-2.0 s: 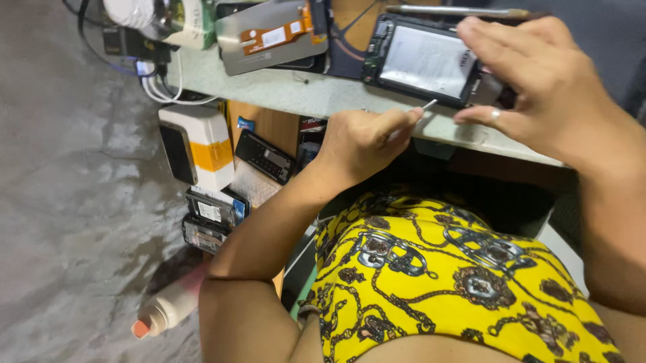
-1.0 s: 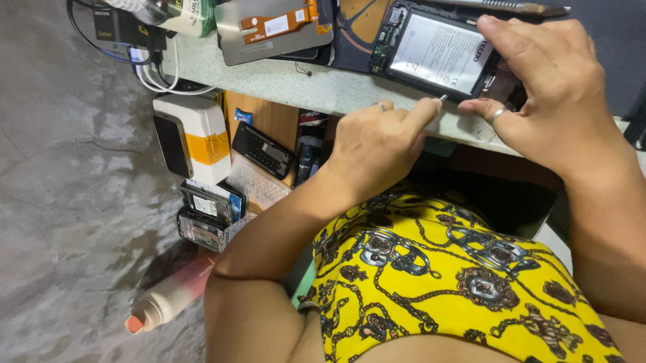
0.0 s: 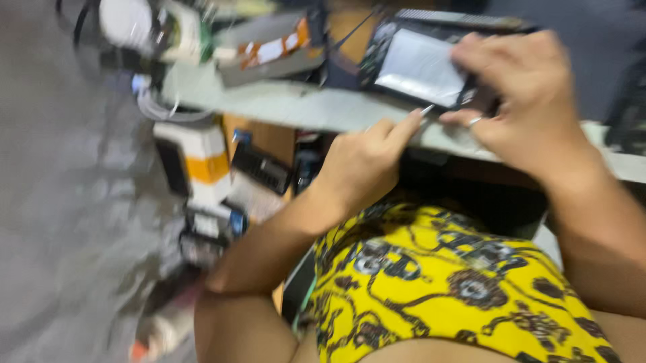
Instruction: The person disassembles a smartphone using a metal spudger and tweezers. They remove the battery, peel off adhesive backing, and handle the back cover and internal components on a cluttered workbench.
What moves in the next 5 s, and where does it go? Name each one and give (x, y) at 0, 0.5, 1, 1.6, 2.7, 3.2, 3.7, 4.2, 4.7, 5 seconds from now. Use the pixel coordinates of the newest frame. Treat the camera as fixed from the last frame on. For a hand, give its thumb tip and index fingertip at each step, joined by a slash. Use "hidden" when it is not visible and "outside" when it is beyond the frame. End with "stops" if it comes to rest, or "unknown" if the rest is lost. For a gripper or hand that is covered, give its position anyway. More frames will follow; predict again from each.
opened black smartphone: (444, 73) (447, 76) (441, 71) (447, 74) (449, 55) (449, 76) (473, 80) (471, 79) (475, 75) (461, 75)
flat metal spudger: (423, 114) (427, 126) (422, 120) (399, 117) hidden (391, 115) (421, 123) (420, 127) (421, 121) (409, 122)
silver phone battery: (420, 67) (429, 70) (422, 67) (426, 69) (426, 49) (428, 73) (434, 81) (434, 81) (436, 78) (425, 75)
left hand: (393, 145)/(420, 111) (409, 138)/(419, 120) (414, 132)/(414, 115) (367, 145)/(384, 118) (362, 82)/(360, 82) (368, 139)/(375, 119) (406, 155)/(417, 136) (407, 155)/(419, 134) (407, 154)/(418, 131) (399, 145)/(404, 131)
right hand: (449, 121)/(461, 56) (441, 116)/(456, 50) (448, 114)/(460, 54) (446, 114)/(459, 57) (467, 77)/(470, 50) (456, 109)/(459, 61) (426, 87)/(421, 54) (433, 86)/(418, 57) (428, 85)/(420, 51) (425, 114)/(417, 65)

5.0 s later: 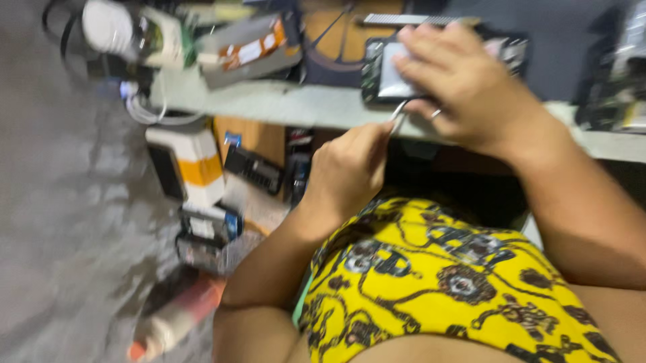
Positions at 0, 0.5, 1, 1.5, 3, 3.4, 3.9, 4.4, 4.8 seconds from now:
opened black smartphone: (444, 69) (445, 71) (448, 70) (449, 68) (456, 74) (457, 74) (455, 77) (456, 77) (460, 78)
flat metal spudger: (395, 118) (373, 119) (376, 115) (380, 112) (382, 122) (386, 121) (385, 120) (385, 109) (389, 104)
silver phone battery: (409, 71) (412, 74) (415, 73) (416, 71) (423, 80) stops
left hand: (385, 141)/(389, 127) (361, 145)/(365, 131) (369, 139)/(370, 131) (371, 135)/(375, 124) (371, 136)/(373, 129) (382, 146)/(383, 133) (384, 139)/(384, 126) (369, 129)/(375, 124) (370, 121)/(372, 114)
right hand: (411, 109)/(400, 60) (418, 107)/(400, 62) (410, 111)/(404, 55) (405, 109)/(405, 54) (411, 114)/(404, 63) (404, 108)/(399, 62) (407, 113)/(399, 66) (410, 115)/(397, 70) (411, 116)/(399, 74)

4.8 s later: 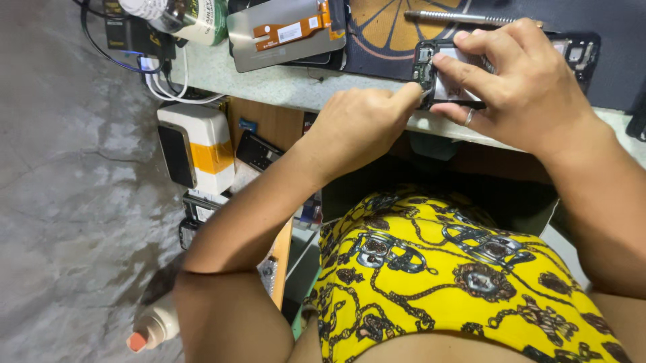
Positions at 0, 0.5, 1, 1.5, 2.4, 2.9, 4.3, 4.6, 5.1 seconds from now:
opened black smartphone: (505, 71) (519, 71) (526, 78) (517, 83) (502, 90) (502, 81) (484, 80) (488, 77) (490, 80)
flat metal spudger: (424, 95) (424, 92) (436, 114) (435, 141) (438, 150) (434, 145) (401, 123) (410, 121) (415, 126)
silver phone battery: (467, 75) (482, 75) (490, 91) (482, 102) (465, 109) (468, 105) (461, 74) (466, 75) (467, 77)
left hand: (402, 112)/(404, 104) (406, 108)/(402, 105) (420, 127)/(423, 119) (421, 157)/(420, 145) (430, 162)/(430, 173) (426, 155)/(417, 166) (391, 136)/(386, 154) (401, 133)/(396, 153) (409, 137)/(405, 158)
right hand: (445, 109)/(439, 63) (455, 113)/(464, 44) (468, 131)/(466, 74) (474, 92)/(483, 61) (471, 84)/(476, 82) (480, 89)/(477, 72) (448, 112)/(479, 64) (442, 110)/(476, 57) (439, 107)/(485, 44)

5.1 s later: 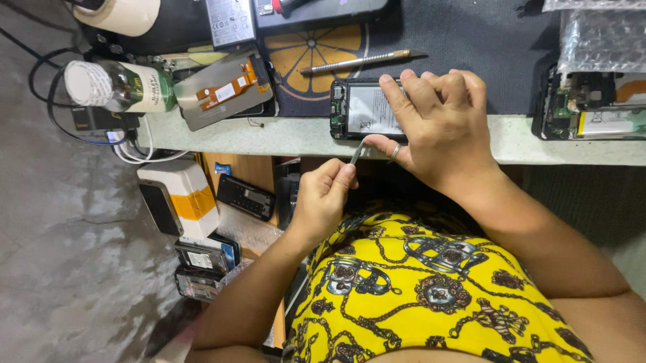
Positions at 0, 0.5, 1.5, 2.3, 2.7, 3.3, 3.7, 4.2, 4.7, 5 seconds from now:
opened black smartphone: (404, 109) (397, 111) (393, 112) (395, 107) (391, 110) (389, 120) stops
silver phone battery: (384, 109) (373, 111) (378, 106) (377, 98) (371, 102) (372, 114) (372, 117) (370, 111) (374, 117) (373, 116)
left hand: (352, 166)/(354, 185) (354, 168)/(353, 173) (362, 165)/(362, 181) (365, 163)/(361, 171) (360, 162)/(359, 178) (374, 161)/(373, 176) (377, 166)/(375, 175) (355, 164)/(353, 180) (356, 154)/(354, 173) (360, 152)/(359, 167)
right hand: (368, 138)/(390, 80) (375, 146)/(390, 89) (380, 143)/(394, 85) (391, 140)/(395, 83) (394, 144)/(400, 98) (393, 152)/(393, 89) (390, 153)/(393, 98) (389, 151)/(392, 102) (395, 150)/(390, 104) (396, 153)/(391, 103)

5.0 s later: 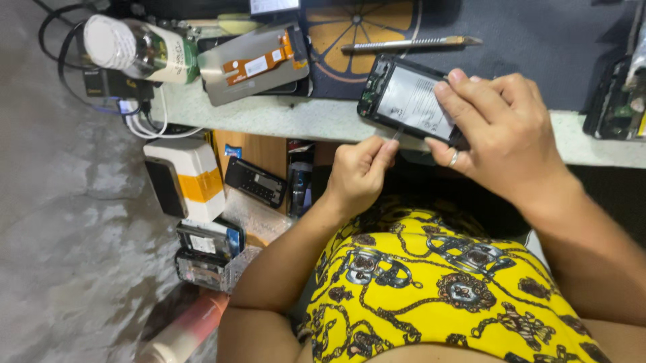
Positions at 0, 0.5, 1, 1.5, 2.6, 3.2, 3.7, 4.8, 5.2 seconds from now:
opened black smartphone: (436, 109) (432, 108) (430, 109) (436, 109) (456, 107) (450, 101) (439, 98) (466, 100) (477, 102)
flat metal spudger: (395, 137) (399, 137) (402, 136) (333, 133) hidden (398, 43) stops
silver phone battery: (418, 103) (418, 101) (418, 98) (427, 83) (448, 83) (440, 81) (434, 80) (454, 96) (478, 95)
left hand: (395, 141)/(391, 156) (403, 147)/(396, 152) (402, 147)/(390, 163) (335, 145)/(327, 160) (403, 114)/(398, 104) (436, 107)/(432, 106) (399, 166)/(386, 164) (391, 69)/(397, 48) (485, 131)/(495, 88)
right hand: (436, 144)/(441, 90) (428, 127)/(445, 82) (432, 125)/(443, 93) (452, 109)/(454, 94) (468, 105)/(468, 90) (445, 112)/(463, 87) (440, 117)/(459, 89) (474, 126)/(488, 67) (511, 121)/(524, 58)

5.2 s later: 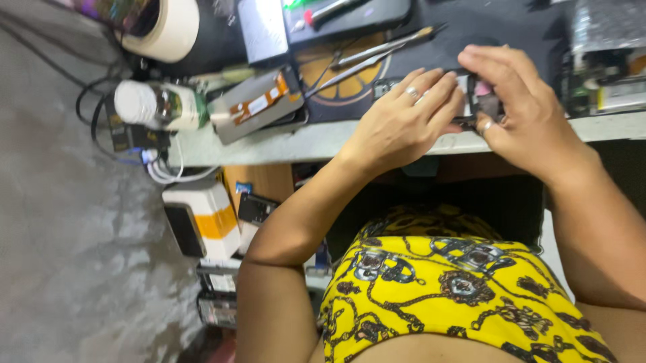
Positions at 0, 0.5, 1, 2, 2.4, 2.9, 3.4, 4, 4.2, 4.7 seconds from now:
opened black smartphone: (444, 103) (443, 95) (445, 91) (452, 87) (449, 92) (452, 99) (455, 106) (442, 104) stops
silver phone battery: (444, 97) (431, 89) (433, 85) (422, 77) (403, 80) hidden hidden hidden hidden hidden
left hand: (458, 127)/(457, 89) (456, 100)/(457, 68) (461, 91)/(459, 66) (469, 77)/(466, 60) (470, 88)/(473, 67) (454, 87)/(447, 78) (455, 80)/(458, 63) (457, 71)/(453, 67) (456, 77)/(454, 68) (461, 76)/(460, 56)
right hand: (479, 115)/(472, 60) (487, 101)/(491, 39) (464, 99)/(515, 31) (464, 97)/(547, 17) (458, 100)/(515, 22) (454, 103)/(503, 21) (456, 102)/(490, 31) (459, 99)/(494, 33) (462, 101)/(494, 36) (459, 104)/(485, 35)

